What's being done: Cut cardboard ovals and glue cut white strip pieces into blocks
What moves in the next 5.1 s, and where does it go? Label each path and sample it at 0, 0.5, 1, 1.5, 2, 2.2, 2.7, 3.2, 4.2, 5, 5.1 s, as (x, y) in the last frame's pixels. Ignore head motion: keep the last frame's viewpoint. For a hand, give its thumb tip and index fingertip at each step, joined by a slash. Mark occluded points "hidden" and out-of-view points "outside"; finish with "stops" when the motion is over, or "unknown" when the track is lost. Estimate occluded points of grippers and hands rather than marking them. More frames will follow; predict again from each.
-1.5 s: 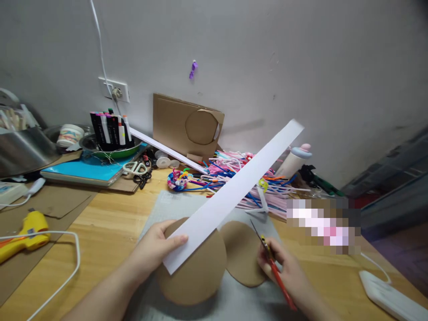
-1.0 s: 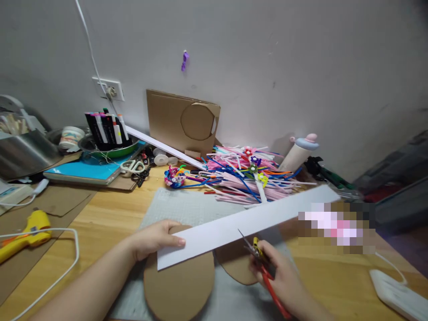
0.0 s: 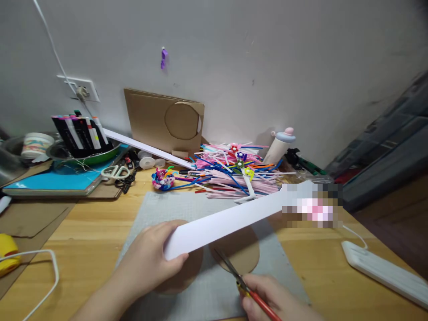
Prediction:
red and yellow scissors: (242, 284) (238, 314) (236, 320) outside (240, 314) (236, 305) (234, 312) (234, 304) (210, 221) (197, 224) (215, 214)
long white foam strip: (241, 217) (248, 231) (253, 238) (255, 239) (254, 235) (254, 235) (254, 235) (254, 235) (258, 224) stops
left hand: (182, 251)/(188, 227) (195, 274)/(192, 257) (198, 284)/(194, 263) (201, 284)/(195, 270) (203, 282)/(203, 258) (202, 283)/(203, 260) (204, 283)/(205, 259) (204, 286)/(207, 261) (153, 261)/(143, 226) (162, 251)/(164, 233) (163, 253)/(162, 230)
right hand: (240, 303)/(247, 311) (234, 315)/outside (228, 316)/outside (229, 319)/outside (233, 298)/outside (230, 288)/outside (223, 304)/outside (224, 293)/outside (199, 230)/(204, 229) (190, 236)/(194, 228) (204, 224)/(207, 221)

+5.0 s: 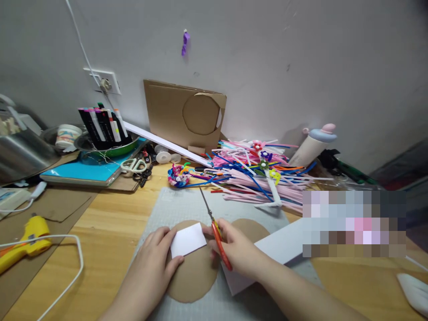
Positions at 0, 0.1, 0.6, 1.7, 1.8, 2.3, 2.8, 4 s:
red and yellow scissors: (215, 229) (237, 222) (322, 265) outside outside (240, 212) (231, 213) (234, 215)
long white foam strip: (289, 243) (289, 243) (289, 243) (307, 272) (321, 268) (260, 61) (193, 86) (209, 92)
small white foam rectangles: (188, 240) (188, 241) (206, 253) (318, 300) (317, 304) (220, 215) (203, 224) (208, 233)
left hand: (177, 252)/(179, 233) (178, 254)/(177, 229) (199, 269)/(205, 244) (290, 282)/(270, 270) (294, 287)/(270, 275) (223, 212)/(217, 206) (214, 207)/(216, 198) (224, 230)/(224, 212)
right hand: (208, 242)/(211, 233) (225, 233)/(228, 228) (298, 266)/(290, 272) (327, 320)/(324, 305) (325, 319)/(322, 305) (222, 221)/(229, 216) (216, 220)/(221, 214) (218, 223)/(222, 217)

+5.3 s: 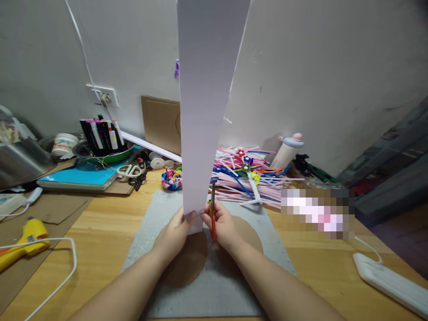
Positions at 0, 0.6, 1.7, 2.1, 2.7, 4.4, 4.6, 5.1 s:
red and yellow scissors: (213, 210) (215, 211) (216, 212) (231, 207) (241, 273) (239, 285) stops
long white foam strip: (204, 107) (208, 104) (213, 173) (208, 161) (220, 198) (224, 228) stops
small white foam rectangles: (194, 222) (194, 225) (192, 237) (187, 237) (194, 268) (198, 285) stops
left hand: (196, 210)/(201, 204) (203, 223)/(205, 216) (203, 225)/(208, 235) (200, 226)/(203, 240) (209, 255)/(210, 278) (213, 272)/(213, 299) stops
right hand: (199, 216)/(206, 213) (202, 215)/(207, 214) (201, 221)/(206, 210) (221, 217)/(221, 216) (241, 307)/(251, 297) (231, 298)/(246, 309) (229, 305)/(254, 309) (233, 297)/(243, 304)

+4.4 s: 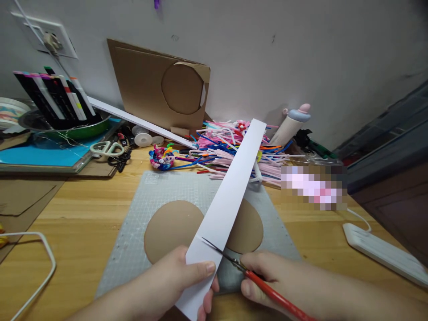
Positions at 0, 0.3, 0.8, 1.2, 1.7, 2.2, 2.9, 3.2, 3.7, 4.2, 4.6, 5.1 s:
red and yellow scissors: (245, 270) (245, 270) (246, 268) (237, 263) (238, 254) (258, 207) (228, 197) (215, 206) (221, 203) (214, 210) stops
long white foam strip: (224, 210) (223, 210) (223, 211) (223, 213) (233, 184) (233, 184) (275, 69) (217, 63) (228, 71) (219, 70) (224, 65) (238, 72)
small white foam rectangles: (199, 277) (198, 278) (198, 279) (197, 280) (192, 274) (192, 226) (193, 205) (192, 211) (193, 212) (195, 212) (191, 213) (191, 210)
left hand: (216, 262)/(217, 289) (215, 259)/(215, 286) (217, 260)/(217, 287) (215, 262)/(217, 291) (212, 254)/(212, 280) (200, 217)/(200, 214) (196, 206)/(195, 188) (202, 219)/(187, 188) (203, 217)/(195, 206) (198, 217)/(194, 210) (196, 217)/(195, 203) (197, 215)/(196, 200)
right hand: (238, 288)/(252, 293) (236, 294)/(261, 291) (242, 288)/(248, 287) (229, 281)/(247, 289) (224, 264)/(254, 277) (236, 212)/(240, 213) (213, 202)/(218, 202) (202, 209)/(205, 210) (203, 210)/(209, 207) (196, 216)/(207, 212) stops

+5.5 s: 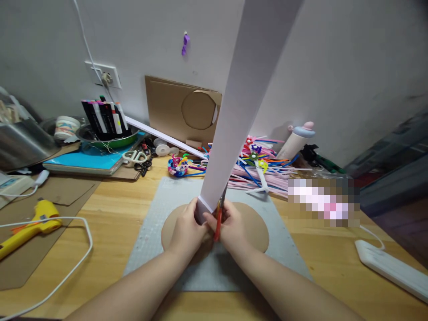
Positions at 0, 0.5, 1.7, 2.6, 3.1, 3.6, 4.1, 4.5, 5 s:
red and yellow scissors: (219, 212) (237, 213) (251, 232) (250, 247) (252, 252) (245, 254) (243, 256) (238, 248) (266, 218)
long white foam strip: (242, 103) (243, 148) (214, 160) (234, 176) (232, 191) (229, 204) (224, 214) (229, 192) (229, 192)
small white foam rectangles: (204, 211) (205, 235) (199, 237) (207, 252) (208, 257) (209, 261) (209, 264) (205, 265) (201, 229)
right hand: (205, 215)/(212, 212) (217, 226)/(214, 213) (243, 241)/(251, 242) (246, 266)/(256, 258) (244, 272)/(259, 272) (239, 268)/(253, 274) (233, 265)/(254, 275) (227, 253)/(251, 264) (256, 219)/(268, 239)

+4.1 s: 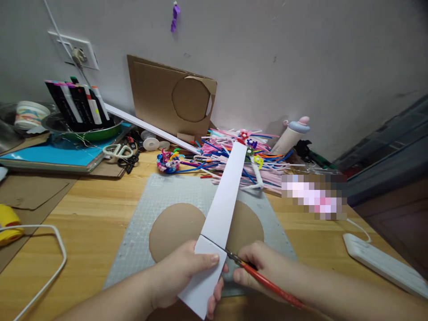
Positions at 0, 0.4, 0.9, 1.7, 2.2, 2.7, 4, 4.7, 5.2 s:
red and yellow scissors: (239, 262) (234, 253) (263, 219) (261, 211) (253, 198) (236, 206) hidden (235, 248) (232, 246)
long white foam strip: (219, 218) (225, 192) (225, 192) (232, 192) (238, 175) (226, 157) (231, 146) (244, 158) (251, 172)
small white foam rectangles: (203, 277) (197, 277) (193, 236) (216, 224) (218, 220) (206, 221) (203, 216) (201, 217) (203, 223)
left hand: (222, 255)/(226, 273) (215, 248)/(219, 264) (206, 236)/(208, 239) (227, 217)/(220, 213) (222, 214)/(215, 188) (207, 225)/(201, 191) (211, 222)/(203, 212) (200, 227)/(198, 219) (199, 234)/(199, 220)
right hand: (228, 275)/(251, 282) (222, 260)/(247, 270) (253, 220)/(265, 242) (247, 212)/(246, 220) (237, 200)/(242, 202) (220, 209)/(226, 211) unknown

